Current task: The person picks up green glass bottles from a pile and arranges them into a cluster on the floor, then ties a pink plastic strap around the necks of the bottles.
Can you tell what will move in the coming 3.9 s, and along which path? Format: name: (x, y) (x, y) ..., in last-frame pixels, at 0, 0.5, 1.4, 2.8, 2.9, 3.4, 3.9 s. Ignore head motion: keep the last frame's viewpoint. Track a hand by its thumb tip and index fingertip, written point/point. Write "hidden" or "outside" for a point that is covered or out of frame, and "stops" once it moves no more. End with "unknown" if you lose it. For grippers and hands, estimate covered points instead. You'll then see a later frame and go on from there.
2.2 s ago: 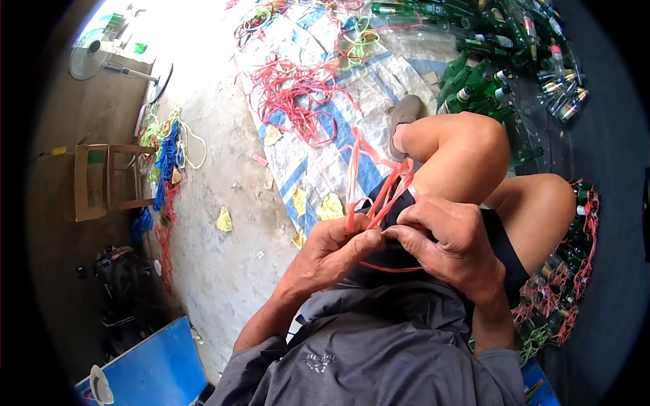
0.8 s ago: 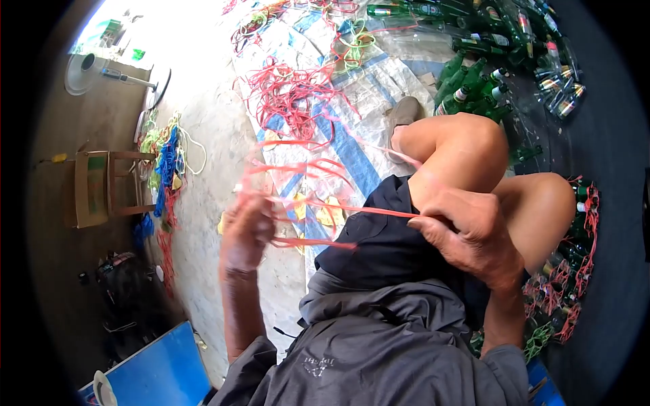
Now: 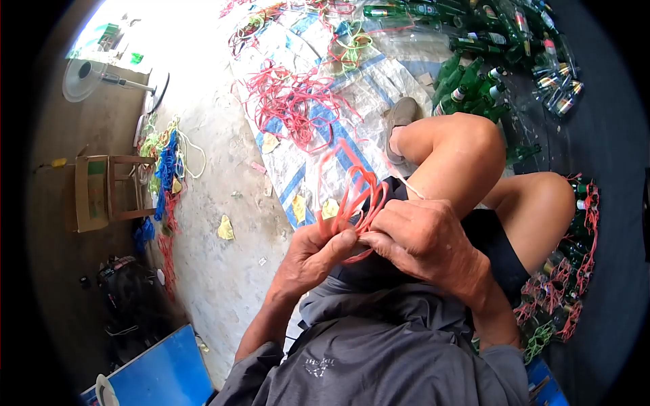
pink plastic strap: (355, 203) (232, 181) (204, 190) (247, 164) (296, 176) (247, 201) (268, 156)
left hand: (346, 230)/(357, 239) (184, 197)/(197, 199) (156, 215)/(164, 223) (238, 194)/(251, 187) (290, 197)/(301, 193) (195, 204)/(205, 208) (228, 171)/(251, 183)
right hand: (370, 237)/(383, 229) (384, 214)/(400, 212) (352, 218)/(367, 213) (326, 211)/(334, 209) (327, 213)/(333, 209) (344, 205)/(350, 198) (341, 206)/(345, 201)

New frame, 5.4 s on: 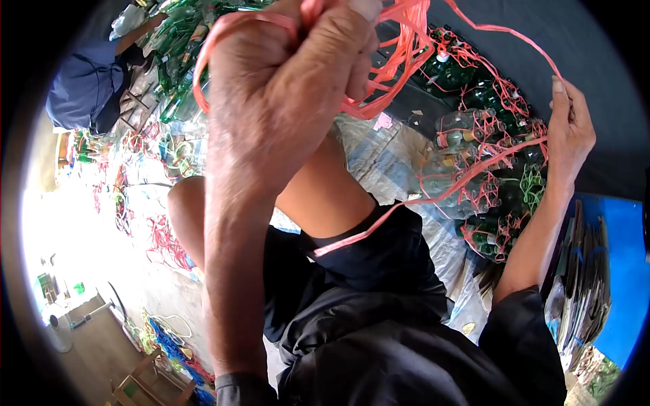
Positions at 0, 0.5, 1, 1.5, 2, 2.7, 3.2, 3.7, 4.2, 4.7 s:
pink plastic strap: (401, 56) (414, 62) (401, 106) (388, 105) (413, 119) (423, 122) (431, 127) (416, 144) (429, 102) (424, 132)
left hand: outside/(354, 68) (414, 74)/(399, 98) (413, 142)/(407, 135) (407, 143)/(400, 132) (432, 139)/(419, 144) (440, 147)/(431, 154) (419, 94)/(417, 112) (396, 66)/(386, 83) (432, 106)/(418, 104) (426, 165)/(408, 159)
right hand: (557, 83)/(555, 78) (494, 91)/(489, 91) (422, 150)/(422, 153) (411, 169)/(416, 163) (444, 134)/(428, 135) (449, 132)/(440, 132) (436, 170)/(428, 175) (422, 207)/(422, 210) (417, 203)/(422, 191) (416, 150)/(412, 136)

